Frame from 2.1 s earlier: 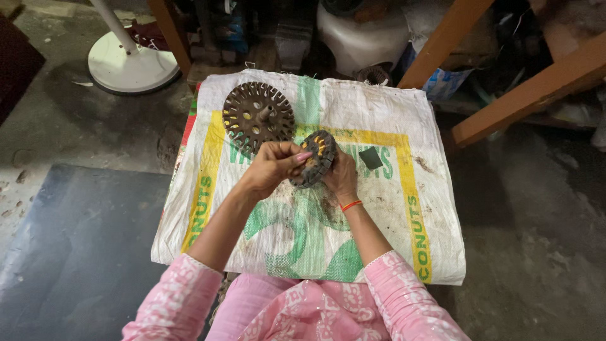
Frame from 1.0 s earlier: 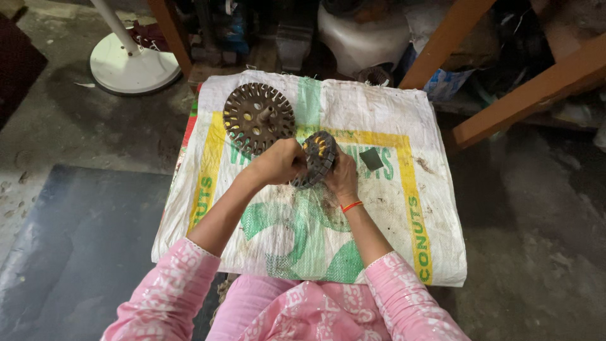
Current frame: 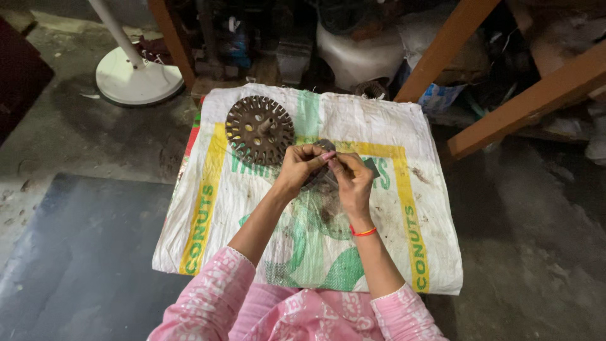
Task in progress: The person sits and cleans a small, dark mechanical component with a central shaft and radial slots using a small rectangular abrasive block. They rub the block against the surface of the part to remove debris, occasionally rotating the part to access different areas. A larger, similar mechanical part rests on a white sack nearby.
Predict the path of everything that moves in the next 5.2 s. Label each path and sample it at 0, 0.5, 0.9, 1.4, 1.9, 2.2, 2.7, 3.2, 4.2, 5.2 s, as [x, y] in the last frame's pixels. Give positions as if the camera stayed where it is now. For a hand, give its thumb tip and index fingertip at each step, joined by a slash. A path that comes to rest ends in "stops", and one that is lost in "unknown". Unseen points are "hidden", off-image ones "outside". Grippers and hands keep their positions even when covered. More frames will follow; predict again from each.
left hand: [328, 156]/[329, 158] [328, 172]/[310, 149] [329, 187]/[308, 156] [324, 193]/[307, 162] [325, 195]/[306, 164] [325, 197]/[306, 164] [325, 192]/[308, 162] stops
right hand: [330, 160]/[331, 155] [348, 156]/[346, 159] [353, 157]/[353, 162] [337, 151]/[338, 150] [341, 183]/[340, 178] [340, 164]/[338, 161] [342, 161]/[341, 164] [340, 165]/[342, 164] [345, 152]/[345, 157] [338, 179]/[338, 178]

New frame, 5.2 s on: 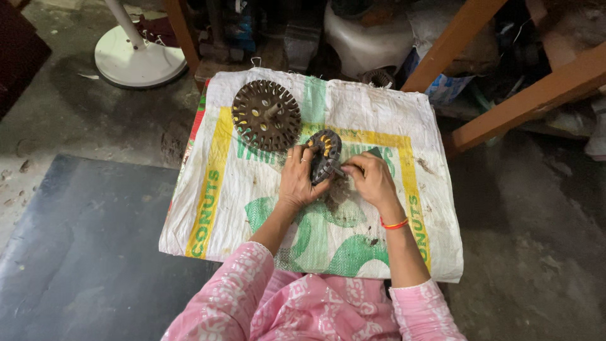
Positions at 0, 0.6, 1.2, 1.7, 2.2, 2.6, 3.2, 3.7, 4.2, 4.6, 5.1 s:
right hand: [346, 168]/[346, 166] [345, 183]/[341, 171] [363, 147]/[362, 144] [363, 140]/[366, 139] [355, 148]/[352, 145] [351, 165]/[349, 157] [353, 150]/[348, 142] [357, 150]/[359, 142] [347, 151]/[347, 145] [346, 152]/[344, 147] [351, 151]/[347, 146]

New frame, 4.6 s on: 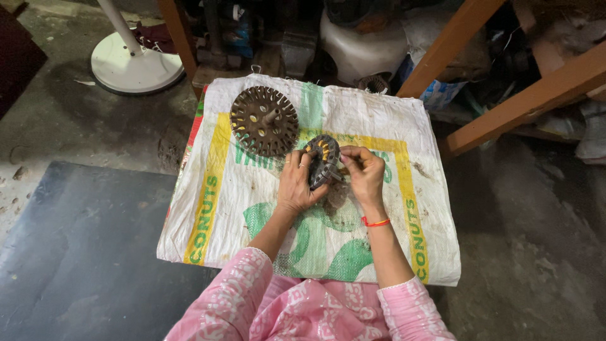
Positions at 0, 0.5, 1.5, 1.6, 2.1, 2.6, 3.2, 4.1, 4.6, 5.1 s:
right hand: [343, 157]/[342, 152] [348, 156]/[344, 151] [346, 151]/[345, 146] [345, 152]/[345, 146] [337, 155]/[338, 154] [352, 157]/[360, 156] [347, 159]/[346, 159] [354, 151]/[352, 151] [332, 177]/[328, 171] [341, 150]/[341, 161]

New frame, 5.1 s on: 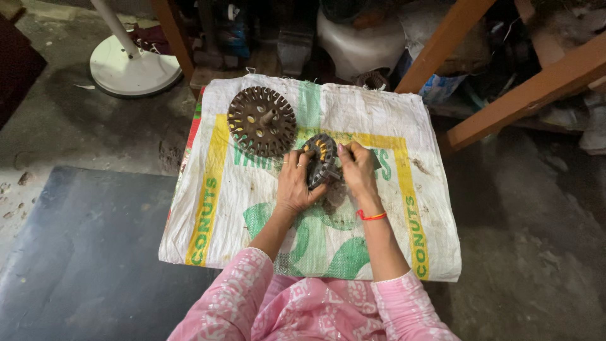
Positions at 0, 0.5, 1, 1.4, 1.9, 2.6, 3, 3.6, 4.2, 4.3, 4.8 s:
right hand: [340, 148]/[340, 159] [334, 146]/[339, 160] [356, 151]/[358, 151] [340, 159]/[335, 153] [344, 150]/[342, 158] [340, 155]/[345, 153] [352, 156]/[349, 150] [342, 172]/[343, 154] [353, 146]/[352, 167] [352, 144]/[346, 154] [350, 140]/[340, 144]

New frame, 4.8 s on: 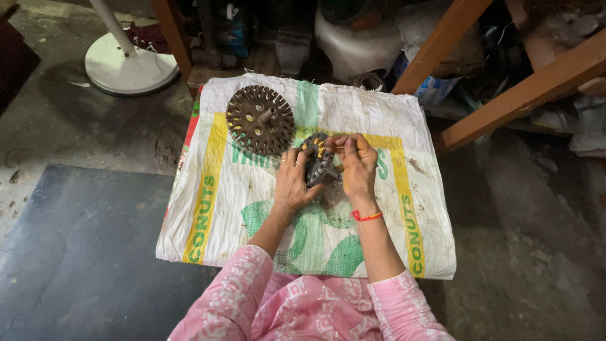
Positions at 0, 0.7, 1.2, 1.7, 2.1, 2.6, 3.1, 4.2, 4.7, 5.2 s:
right hand: [349, 138]/[338, 143] [367, 144]/[360, 150] [346, 156]/[339, 154] [341, 151]/[338, 161] [339, 149]/[340, 158] [333, 143]/[336, 146] [336, 143]/[330, 151] [369, 140]/[363, 145] [347, 159]/[346, 144] [352, 152]/[350, 151]

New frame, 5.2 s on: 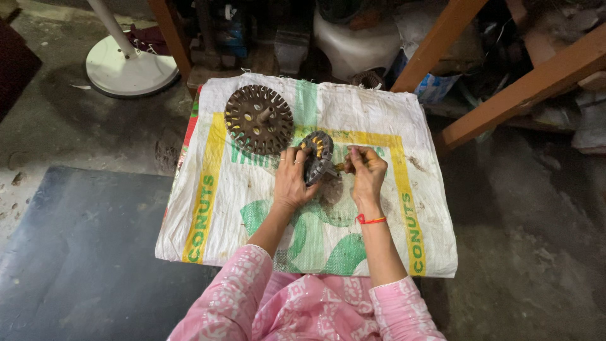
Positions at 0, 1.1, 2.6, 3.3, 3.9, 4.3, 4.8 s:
right hand: [352, 151]/[350, 150] [339, 156]/[339, 147] [353, 149]/[348, 143] [341, 155]/[339, 145] [343, 149]/[343, 141] [346, 140]/[340, 138] [344, 141]/[346, 138]

